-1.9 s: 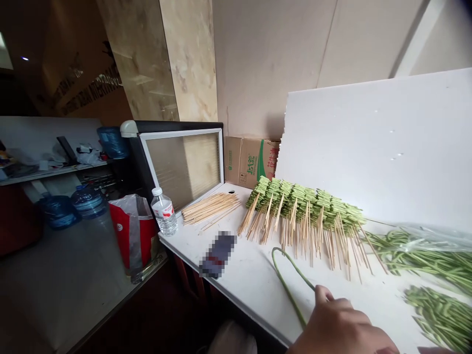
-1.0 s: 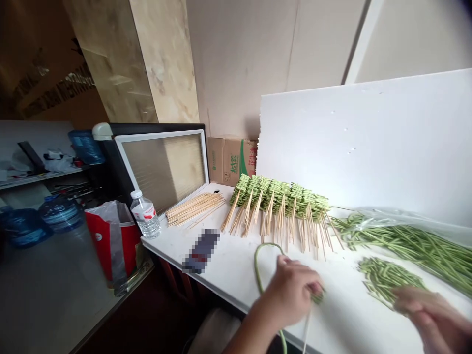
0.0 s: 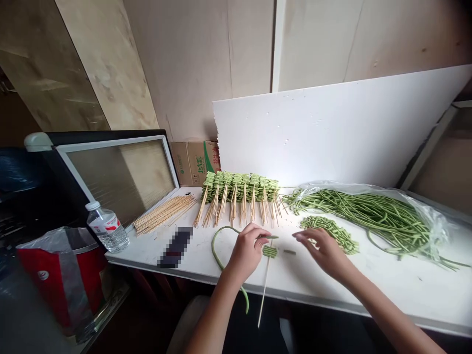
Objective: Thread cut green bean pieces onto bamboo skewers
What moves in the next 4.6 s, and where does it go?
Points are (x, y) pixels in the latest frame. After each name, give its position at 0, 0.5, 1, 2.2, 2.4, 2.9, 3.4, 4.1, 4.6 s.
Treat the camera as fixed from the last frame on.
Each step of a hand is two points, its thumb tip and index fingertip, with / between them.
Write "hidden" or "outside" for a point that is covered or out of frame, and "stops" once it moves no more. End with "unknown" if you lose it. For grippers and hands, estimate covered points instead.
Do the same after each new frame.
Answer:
long green bean: (213, 246) (215, 249) (216, 249) (223, 257) (222, 257) (224, 259) (236, 278) (260, 319) (250, 313)
left hand: (265, 238)/(274, 235) (272, 248)/(281, 249) (281, 255)/(287, 243) (276, 246)/(289, 241) (277, 247)/(285, 239) (287, 255)/(296, 249) (288, 257)/(306, 258) (277, 243)/(283, 245) (266, 238)/(270, 232)
right hand: (297, 237)/(292, 237) (312, 247)/(312, 251) (292, 256)/(288, 256) (312, 255)/(312, 258) (313, 253)/(313, 254) (306, 257)/(299, 253) (312, 264)/(307, 264) (327, 252)/(317, 247) (315, 251)/(314, 256)

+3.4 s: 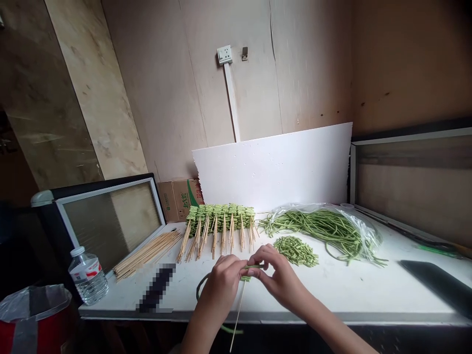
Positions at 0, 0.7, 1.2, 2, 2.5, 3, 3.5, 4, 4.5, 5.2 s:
long green bean: (198, 288) (218, 322) (211, 320) (229, 324) (232, 330) (225, 323) (229, 320) (237, 333) (241, 328) (239, 334)
left hand: (240, 267)/(252, 265) (232, 256)/(239, 258) (225, 254)/(230, 250) (251, 271)/(253, 278) (259, 278)/(263, 286) (245, 268)/(247, 283) (238, 258)/(247, 256) (263, 279)/(257, 262) (263, 280)/(267, 283) (263, 290)/(269, 302)
right hand: (248, 265)/(251, 268) (268, 259)/(266, 257) (274, 265)/(277, 270) (262, 267)/(260, 269) (261, 277)/(260, 281) (275, 262)/(275, 266) (278, 267)/(279, 271) (262, 280)/(256, 265) (266, 281)/(266, 279) (265, 288)/(265, 290)

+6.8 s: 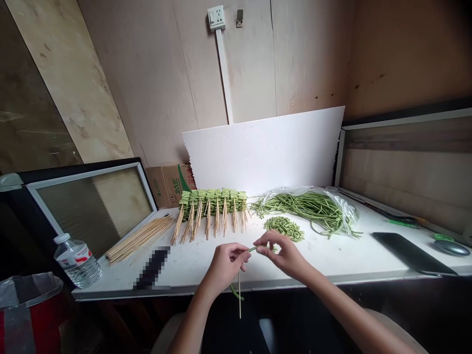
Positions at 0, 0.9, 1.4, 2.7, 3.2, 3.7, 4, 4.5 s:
long green bean: (233, 289) (211, 286) (226, 284) (249, 251) (251, 258) (221, 287) (224, 283) (248, 253)
left hand: (252, 251)/(252, 253) (232, 243)/(235, 250) (234, 240)/(242, 239) (251, 249)/(256, 255) (251, 260)/(256, 272) (234, 238)/(241, 241) (237, 240)/(243, 239) (253, 255)/(250, 244)
right hand: (258, 247)/(256, 246) (273, 233)/(273, 234) (264, 246)/(264, 247) (254, 250)/(255, 249) (253, 258)/(254, 261) (265, 238)/(262, 238) (264, 247)/(266, 249) (256, 244)/(250, 235)

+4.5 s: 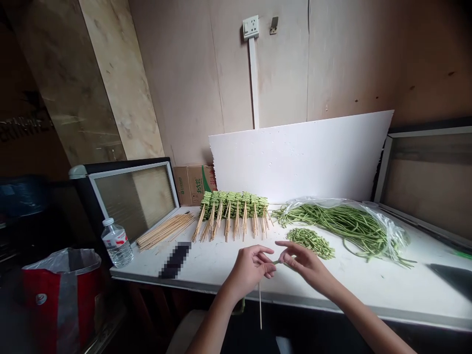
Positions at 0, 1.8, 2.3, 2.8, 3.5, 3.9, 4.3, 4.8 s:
long green bean: (273, 263) (234, 259) (213, 255) (219, 267) (225, 276) (261, 258) (238, 259) (241, 258)
left hand: (280, 265)/(276, 253) (269, 268)/(278, 272) (243, 246)/(251, 248) (250, 251)/(261, 248) (272, 260)/(272, 249) (269, 263)/(271, 263) (272, 264)/(276, 269) (273, 272)/(281, 280)

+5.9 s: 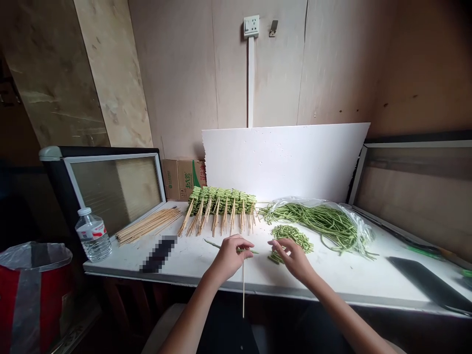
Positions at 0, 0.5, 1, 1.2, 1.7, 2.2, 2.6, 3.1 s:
long green bean: (220, 247) (250, 253) (261, 259) (263, 264) (256, 255) (249, 248) (254, 253) (258, 255)
left hand: (254, 252)/(256, 247) (255, 253)/(258, 257) (257, 260)/(264, 268) (259, 266)/(266, 277) (250, 246)/(257, 250) (253, 250)/(258, 246) (262, 255)/(263, 247) (260, 256)/(267, 259)
right hand: (272, 243)/(268, 246) (264, 252)/(260, 252) (264, 257)/(263, 262) (264, 263)/(265, 267) (278, 244)/(275, 244) (275, 247)/(274, 249) (266, 254)/(261, 250) (268, 255)/(266, 258)

